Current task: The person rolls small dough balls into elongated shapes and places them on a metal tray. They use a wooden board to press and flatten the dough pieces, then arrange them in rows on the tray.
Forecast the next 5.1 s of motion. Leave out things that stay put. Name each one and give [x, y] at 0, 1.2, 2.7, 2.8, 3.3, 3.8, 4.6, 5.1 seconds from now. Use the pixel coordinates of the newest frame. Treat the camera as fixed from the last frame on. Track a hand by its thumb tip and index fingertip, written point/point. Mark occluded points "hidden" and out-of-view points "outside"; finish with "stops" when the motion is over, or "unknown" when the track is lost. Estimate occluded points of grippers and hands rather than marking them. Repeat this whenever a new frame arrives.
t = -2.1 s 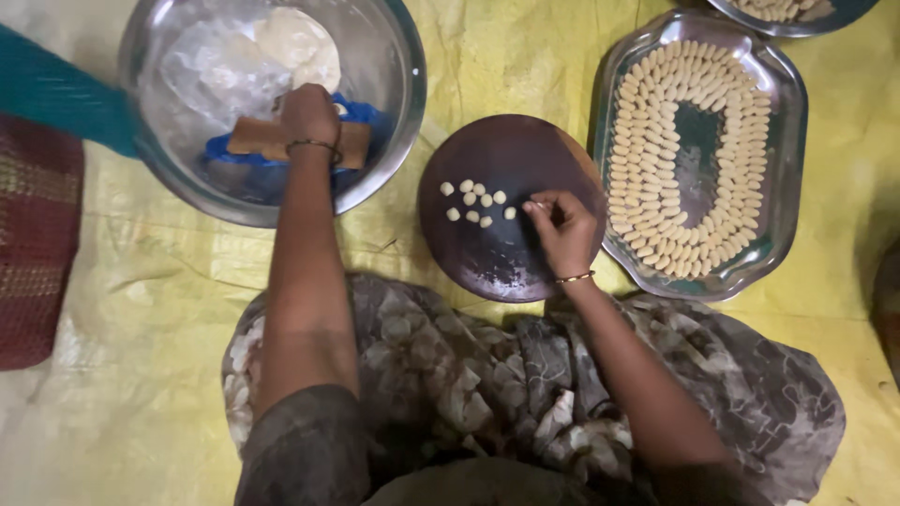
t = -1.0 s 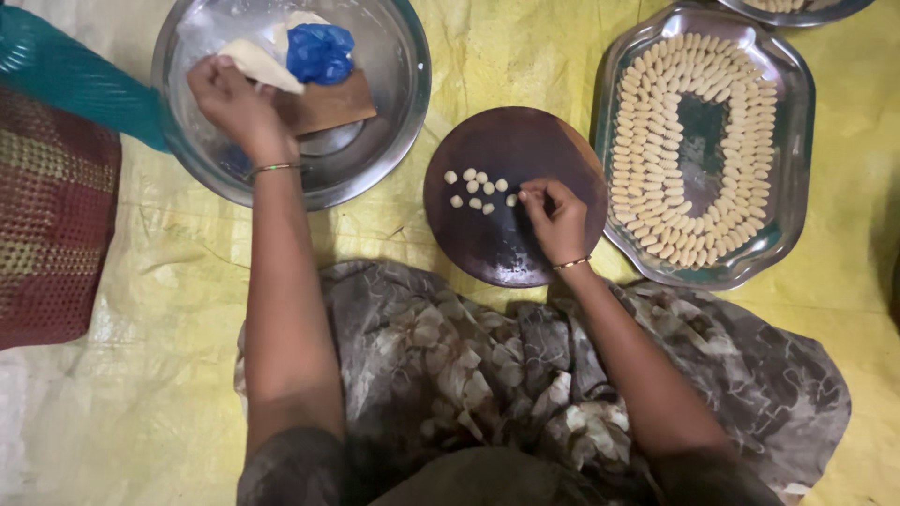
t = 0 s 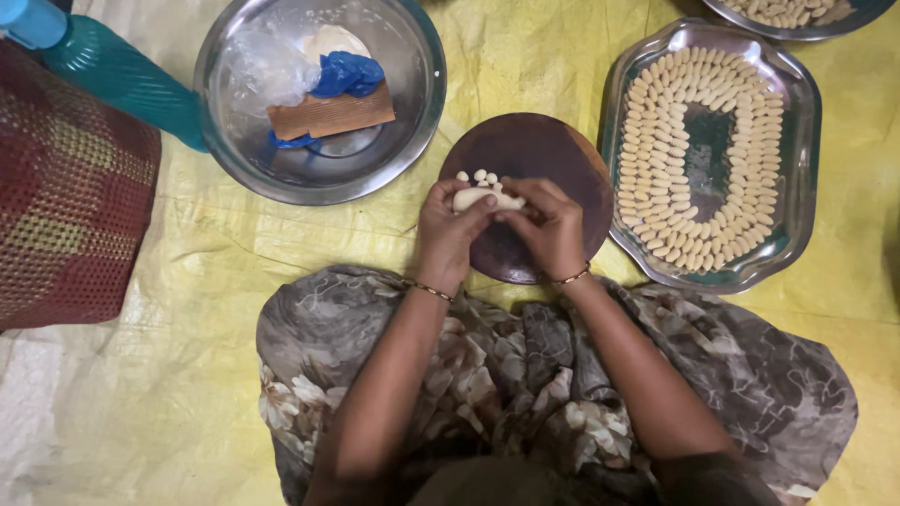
large piece of dough: [482, 201] [490, 196] [536, 231] [533, 231] [513, 239] stops
small bit of dough: hidden hidden [564, 162] [557, 166] [516, 202] [509, 199] [495, 225] [515, 213]
left hand: [490, 197]/[467, 181] [479, 195]/[473, 181] [532, 245]/[549, 216] [532, 239]/[542, 216] [511, 204]/[514, 188] [490, 197]/[502, 182] [475, 201]/[519, 194] [503, 217]/[511, 211]
right hand: [503, 211]/[506, 183] [525, 204]/[527, 186] [570, 169]/[564, 157] [564, 173]/[558, 160] [520, 216]/[522, 195] [521, 213]/[512, 174] [494, 233]/[500, 218] [522, 219]/[518, 209]

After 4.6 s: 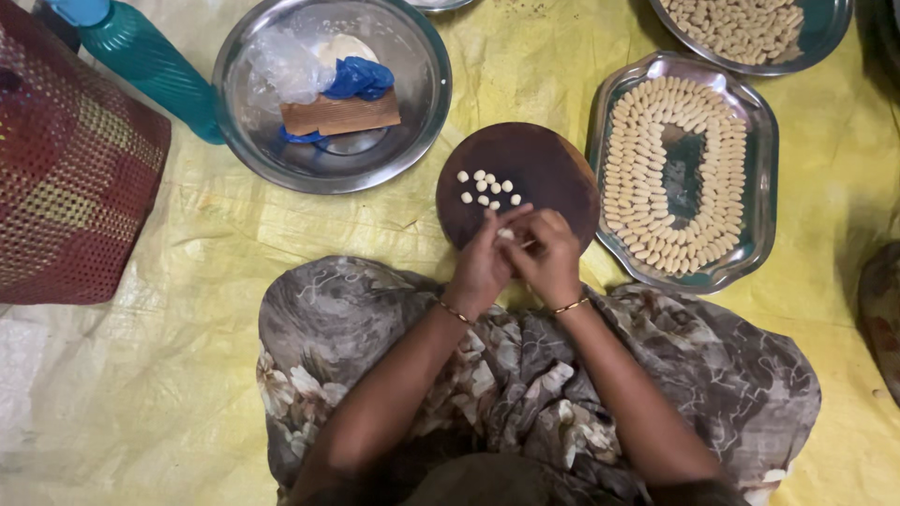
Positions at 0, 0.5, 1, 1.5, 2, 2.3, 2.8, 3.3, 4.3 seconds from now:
small bit of dough: [505, 233] [521, 225] [518, 228] [535, 235] [497, 224] [485, 221] hidden hidden hidden
left hand: [486, 211]/[526, 207] [510, 228]/[517, 223] [512, 233]/[515, 223] [521, 249]/[524, 245] [491, 213]/[497, 199] [466, 199]/[489, 188] [477, 217]/[526, 198] [499, 244]/[545, 226] [505, 231]/[550, 220]
right hand: [504, 240]/[511, 226] [527, 230]/[524, 221] [528, 233]/[524, 224] [553, 226]/[547, 219] [524, 244]/[520, 239] [530, 227]/[529, 219] [466, 272]/[471, 224] [442, 309]/[454, 241] [450, 306]/[454, 242]

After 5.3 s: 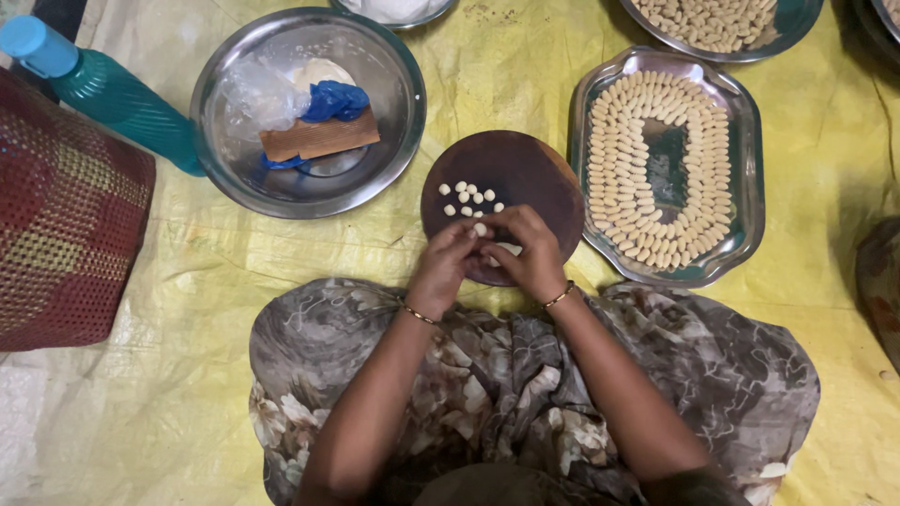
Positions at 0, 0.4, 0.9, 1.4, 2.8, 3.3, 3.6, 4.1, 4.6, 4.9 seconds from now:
small bit of dough: [480, 229] [492, 232] [491, 242] [490, 252] hidden [462, 248] [463, 248] [439, 237] [415, 227] [459, 230]
left hand: [473, 231]/[483, 230] [480, 231]/[489, 230] [485, 237]/[492, 229] [480, 249]/[485, 254] [459, 228]/[454, 218] [488, 251]/[486, 244] [489, 248]/[489, 241] [474, 227]/[473, 227] [432, 238]/[425, 217] [459, 229]/[464, 222]
right hand: [489, 247]/[487, 221] [499, 242]/[488, 217] [497, 243]/[493, 227] [495, 255]/[496, 248] [508, 258]/[512, 255] [524, 246]/[526, 240] [519, 247]/[514, 247] [512, 242]/[499, 234] [514, 233]/[501, 218] [518, 231]/[511, 215]

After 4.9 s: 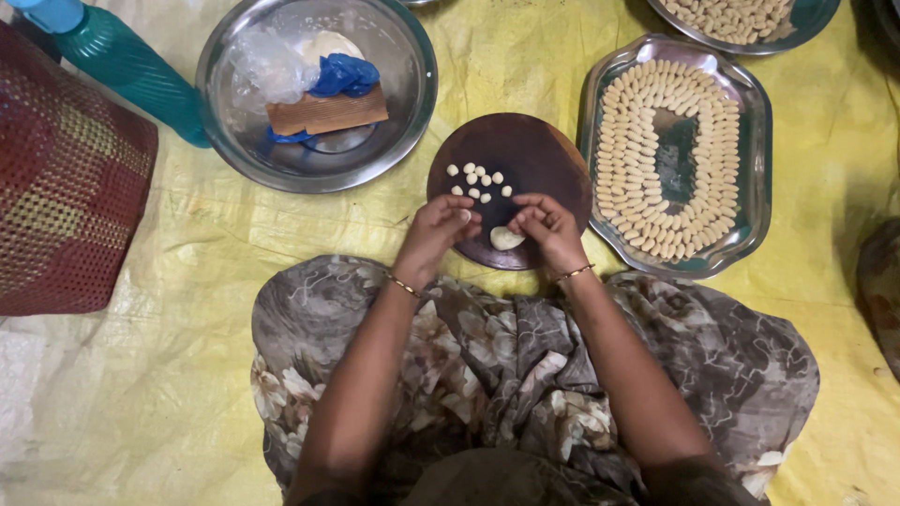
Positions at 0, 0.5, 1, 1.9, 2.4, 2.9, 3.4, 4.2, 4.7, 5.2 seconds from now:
large piece of dough: [506, 238] [504, 240] [505, 222] [492, 242] [481, 258] [471, 263] [527, 255] [462, 267] [568, 236] [530, 236]
small bit of dough: [464, 215] [450, 171] hidden hidden hidden hidden hidden hidden hidden hidden
left hand: [464, 214]/[470, 207] [476, 188]/[479, 167] [480, 195]/[485, 192] [461, 206]/[496, 177] [457, 201]/[478, 163] [460, 199]/[474, 152] [512, 222]/[528, 160] [445, 191]/[466, 141] [546, 261]/[559, 203] [494, 205]/[516, 190]
right hand: [523, 219]/[517, 202] [519, 238]/[518, 218] [506, 238]/[510, 219] [503, 231]/[502, 195] [498, 260]/[502, 210] [481, 272]/[499, 226] [553, 252]/[575, 193] [464, 284]/[489, 237] [621, 196]/[623, 159] [536, 222]/[507, 209]

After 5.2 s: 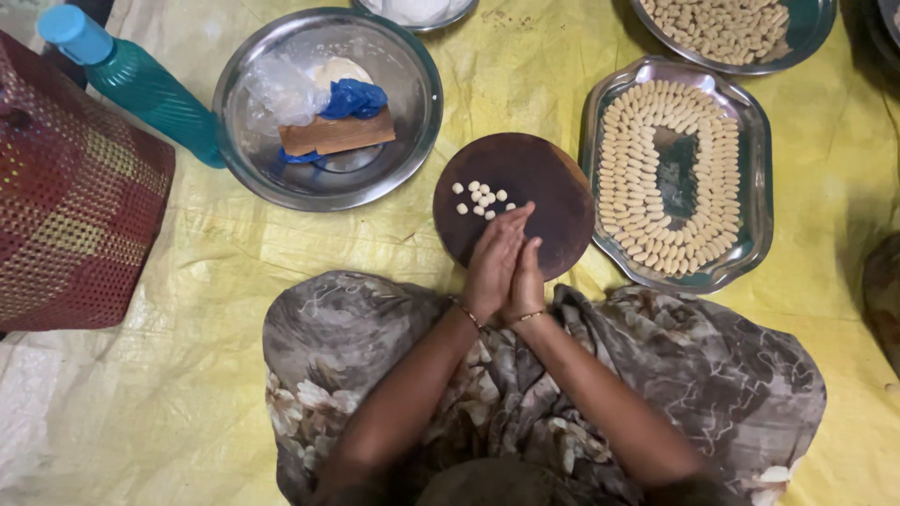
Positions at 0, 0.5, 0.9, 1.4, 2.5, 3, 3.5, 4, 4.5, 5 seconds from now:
large piece of dough: [537, 247] [506, 247] [484, 247] [507, 235] [473, 248] [346, 181] [329, 158] [345, 166] stops
left hand: [501, 218]/[522, 204] [450, 198]/[450, 189] [441, 195]/[443, 189] [447, 208]/[506, 189] [461, 202]/[479, 206] [327, 161]/[343, 150] [298, 124]/[299, 130] [326, 140]/[329, 149] [320, 142]/[318, 124] [324, 158]/[309, 117]
right hand: [541, 235]/[513, 222] [457, 299]/[443, 290] [487, 259]/[486, 226] [522, 228]/[518, 190] [517, 224]/[521, 209] [526, 223]/[525, 213] [520, 224]/[520, 219] [519, 223]/[519, 224] [526, 226]/[522, 215] [515, 228]/[516, 226]

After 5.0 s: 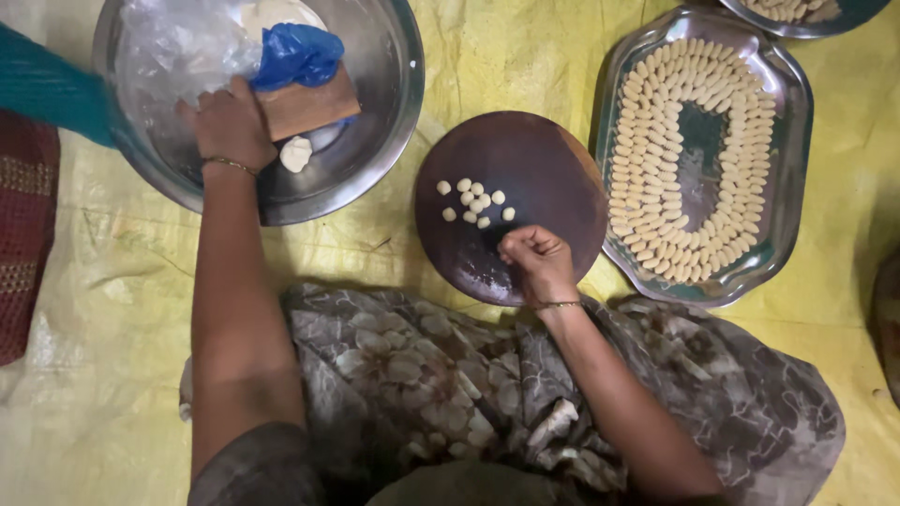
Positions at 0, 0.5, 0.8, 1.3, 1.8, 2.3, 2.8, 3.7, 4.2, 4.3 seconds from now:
ridged wooden board: [288, 108] [235, 110] [246, 156] [274, 156] [271, 155] [277, 150] [287, 146] [364, 169] [507, 261] [510, 262]
bunch of small dough balls: [474, 201] [474, 201] [488, 209] [500, 200] [512, 191] [520, 166] [530, 141] [494, 169] stops
left hand: [263, 139]/[236, 85] [235, 155]/[167, 95] [327, 188]/[246, 159] [346, 199]/[287, 165] [345, 200]/[293, 168] [347, 200]/[295, 166] [357, 204]/[308, 165] [401, 221]/[350, 166] [494, 274]/[465, 233] [497, 279]/[466, 231]
right hand: [508, 242]/[509, 239] [500, 249]/[536, 203] [474, 237]/[517, 182] [461, 210]/[463, 193] [504, 179]/[517, 172] [497, 200]/[509, 197] [525, 127]/[524, 125] [524, 163]/[539, 131] [609, 212]/[617, 220] [598, 224]/[606, 229]

